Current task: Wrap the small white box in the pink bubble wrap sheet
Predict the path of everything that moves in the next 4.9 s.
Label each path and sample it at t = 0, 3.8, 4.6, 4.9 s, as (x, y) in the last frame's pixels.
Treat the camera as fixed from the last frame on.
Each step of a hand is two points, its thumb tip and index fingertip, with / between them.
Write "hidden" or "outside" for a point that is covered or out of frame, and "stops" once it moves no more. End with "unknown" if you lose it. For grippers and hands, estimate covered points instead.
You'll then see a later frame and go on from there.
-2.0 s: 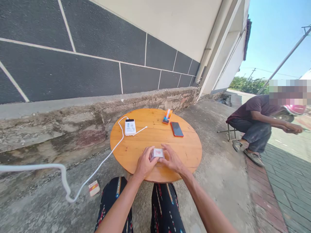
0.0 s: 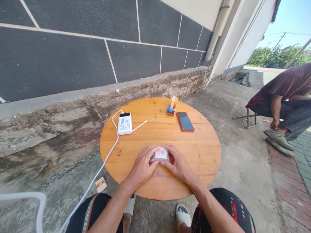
left hand: (156, 161)/(161, 148) (149, 151)/(151, 143) (155, 157)/(160, 143) (154, 156)/(160, 146)

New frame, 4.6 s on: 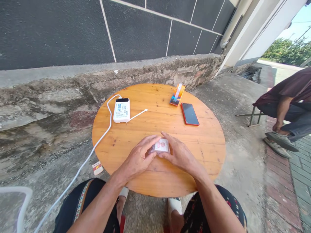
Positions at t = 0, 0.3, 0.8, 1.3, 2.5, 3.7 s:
left hand: (154, 152)/(161, 137) (153, 151)/(160, 140) (153, 155)/(152, 131) (154, 152)/(158, 138) (154, 153)/(157, 137) (150, 156)/(153, 137)
right hand: (161, 153)/(162, 132) (160, 153)/(161, 134) (166, 157)/(167, 133) (167, 153)/(167, 134) (167, 157)/(168, 135) (171, 157)/(171, 137)

